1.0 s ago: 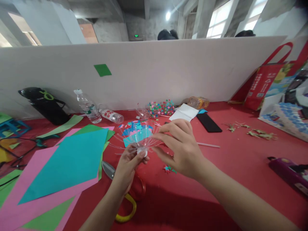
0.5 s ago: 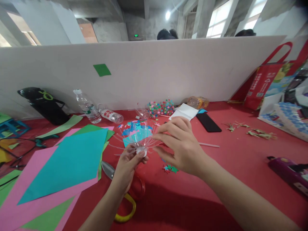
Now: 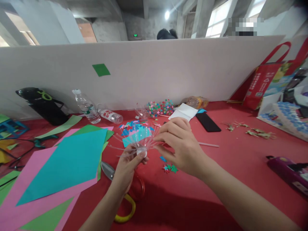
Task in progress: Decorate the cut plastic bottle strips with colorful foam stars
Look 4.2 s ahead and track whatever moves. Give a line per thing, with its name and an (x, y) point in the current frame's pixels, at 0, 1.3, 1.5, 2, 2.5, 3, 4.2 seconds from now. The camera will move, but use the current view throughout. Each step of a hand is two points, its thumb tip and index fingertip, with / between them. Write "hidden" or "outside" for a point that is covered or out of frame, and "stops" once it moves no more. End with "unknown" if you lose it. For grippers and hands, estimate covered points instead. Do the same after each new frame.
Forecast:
clear cut plastic bottle top with fringe strips and foam stars: (139, 145) (131, 144) (131, 144) (131, 144) (131, 144) (129, 145) (130, 146)
left hand: (146, 152)/(142, 149) (140, 151)/(127, 146) (141, 151)/(129, 144) (134, 154)/(128, 150) (138, 152)/(131, 148) (137, 152)/(127, 146) (142, 150)/(133, 146)
right hand: (156, 142)/(155, 142) (156, 146)/(156, 146) (157, 145)/(155, 148) (155, 145)/(156, 152) (161, 143)/(153, 145) (153, 153)/(153, 159) (156, 149)/(155, 155)

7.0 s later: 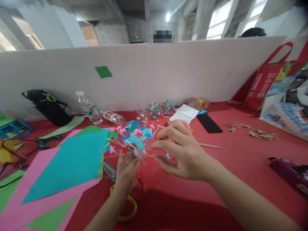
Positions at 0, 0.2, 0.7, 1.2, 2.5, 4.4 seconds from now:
left hand: (137, 154)/(131, 148) (131, 154)/(130, 149) (144, 152)/(138, 146) (144, 152)/(138, 146) (140, 153)/(131, 146) unknown
right hand: (157, 151)/(153, 148) (161, 144)/(159, 143) (154, 150)/(155, 154) (153, 150)/(155, 153) (155, 157)/(150, 155) (152, 154)/(151, 151)

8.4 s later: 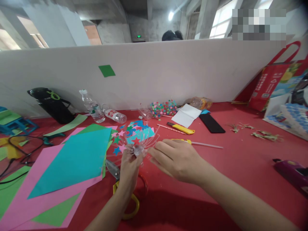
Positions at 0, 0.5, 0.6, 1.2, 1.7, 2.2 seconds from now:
left hand: (145, 152)/(138, 151) (150, 154)/(143, 150) (150, 155)/(143, 147) (148, 153)/(143, 150) stops
right hand: (154, 156)/(153, 155) (158, 153)/(160, 163) (157, 153)/(156, 159) (158, 152)/(155, 152) (155, 157)/(154, 155) (158, 153)/(160, 159)

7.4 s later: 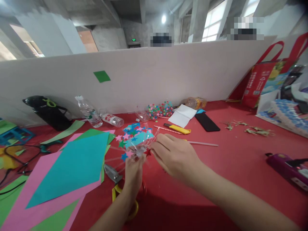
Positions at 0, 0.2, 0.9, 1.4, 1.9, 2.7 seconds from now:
right hand: (155, 150)/(155, 154) (155, 151)/(150, 149) (153, 151)/(153, 149) (152, 157)/(154, 162) (152, 153)/(149, 153) (155, 151)/(154, 156)

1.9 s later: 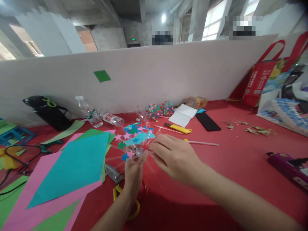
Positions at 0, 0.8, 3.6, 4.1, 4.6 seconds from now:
right hand: (153, 153)/(150, 153) (156, 150)/(155, 156) (149, 159)/(141, 158) (151, 160)/(152, 168) (151, 158)/(145, 153)

